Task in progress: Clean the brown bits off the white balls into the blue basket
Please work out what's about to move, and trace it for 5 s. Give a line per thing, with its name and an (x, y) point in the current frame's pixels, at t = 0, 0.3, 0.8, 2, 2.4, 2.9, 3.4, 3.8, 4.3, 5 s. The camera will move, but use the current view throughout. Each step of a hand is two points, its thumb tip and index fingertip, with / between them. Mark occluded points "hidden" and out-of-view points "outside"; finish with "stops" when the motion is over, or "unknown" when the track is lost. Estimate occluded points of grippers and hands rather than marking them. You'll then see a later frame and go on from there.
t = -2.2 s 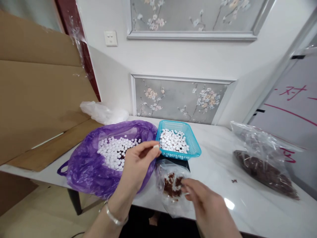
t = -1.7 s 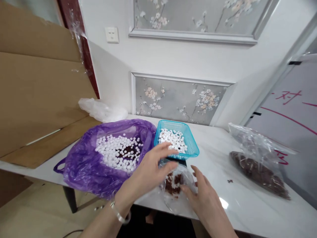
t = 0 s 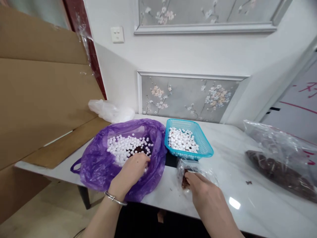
small white ball: hidden hidden (182, 183) (187, 187) (187, 187) (183, 185) (179, 188) (178, 189) (178, 192) hidden
left hand: (140, 163)/(146, 168) (141, 157)/(147, 157) (177, 182)/(178, 178) (183, 187)/(181, 185) (183, 189)/(181, 187) (179, 185)/(178, 183) (177, 192)/(177, 189) (178, 195)/(174, 186) (182, 199)/(174, 189) (171, 133)/(173, 123)
right hand: (189, 181)/(180, 181) (191, 177)/(184, 177) (188, 188)/(187, 189) (186, 189)/(187, 196) (186, 188)/(187, 193) (198, 185)/(194, 186) (184, 181)/(176, 182) (183, 182)/(177, 184) (182, 182)/(176, 185) (185, 179)/(179, 182)

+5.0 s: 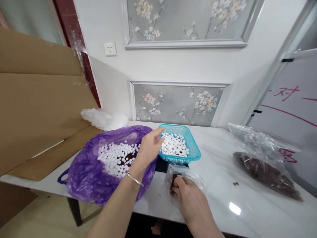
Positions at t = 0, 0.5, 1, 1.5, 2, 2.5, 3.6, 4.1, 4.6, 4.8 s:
left hand: (159, 139)/(161, 130) (159, 145)/(160, 145) (176, 140)/(176, 137) (151, 141)/(156, 141) (124, 169)/(130, 172) (131, 170)/(137, 174) (160, 198)/(163, 188) (163, 198)/(162, 193) (162, 201)/(160, 195) (163, 202)/(161, 196)
right hand: (175, 185)/(169, 188) (172, 185)/(166, 187) (174, 186)/(164, 185) (178, 187)/(171, 187) (179, 187)/(177, 190) (178, 187)/(175, 189) (169, 202)/(166, 210) (169, 199)/(166, 205) (167, 197)/(164, 205) (167, 197)/(164, 202)

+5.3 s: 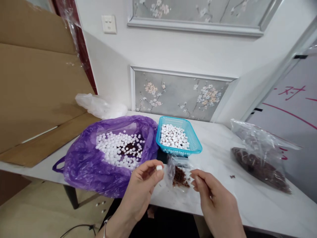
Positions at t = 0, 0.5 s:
right hand: (192, 179)/(186, 176) (175, 177)/(167, 171)

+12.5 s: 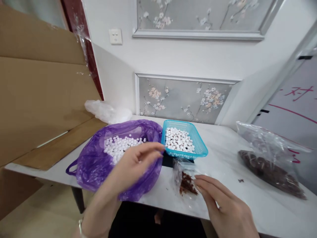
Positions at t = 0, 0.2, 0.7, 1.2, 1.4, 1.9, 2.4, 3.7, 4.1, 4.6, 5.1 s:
small white ball: hidden hidden hidden (177, 179) (178, 180) (178, 182) (176, 181) (179, 188) (178, 192) (176, 166) hidden
left hand: (143, 149)/(145, 147) (140, 146)/(139, 148) (140, 147)/(140, 147) (173, 178)/(173, 180) (174, 177)/(175, 179) (175, 181)/(173, 181) (172, 180)/(172, 181) (175, 188)/(176, 186) (178, 201)/(178, 188) (175, 164)/(177, 162) (148, 159)/(152, 160)
right hand: (196, 186)/(188, 182) (196, 183)/(190, 185) (193, 182)/(188, 183) (183, 189)/(186, 190) (181, 187)/(183, 190) (179, 187)/(179, 190) (178, 190)/(176, 186) (186, 196)/(185, 189) (186, 192)/(186, 197) (190, 183)/(186, 185) (186, 185)/(177, 182)

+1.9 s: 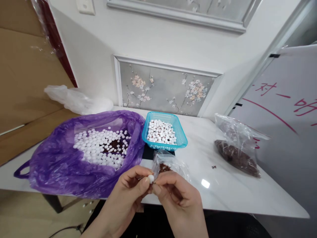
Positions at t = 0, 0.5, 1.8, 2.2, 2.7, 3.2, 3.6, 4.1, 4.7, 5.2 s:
small white ball: (151, 178) (149, 178) (150, 186) (146, 192) (151, 161) hidden hidden hidden hidden hidden
left hand: (147, 178)/(146, 178) (145, 178)/(145, 178) (145, 187)/(147, 184) (147, 201)/(146, 189) (150, 160)/(153, 157) (124, 156)/(129, 156) (111, 164)/(117, 163) (124, 155)/(126, 154) (160, 173)/(161, 172) (162, 175)/(162, 174)
right hand: (151, 184)/(151, 188) (149, 188)/(148, 183) (156, 195)/(157, 187) (158, 189)/(157, 194) (165, 177)/(161, 180) (164, 178)/(156, 175) (160, 175)/(155, 182) (164, 173)/(159, 173) (167, 180)/(167, 184) (166, 181)/(166, 186)

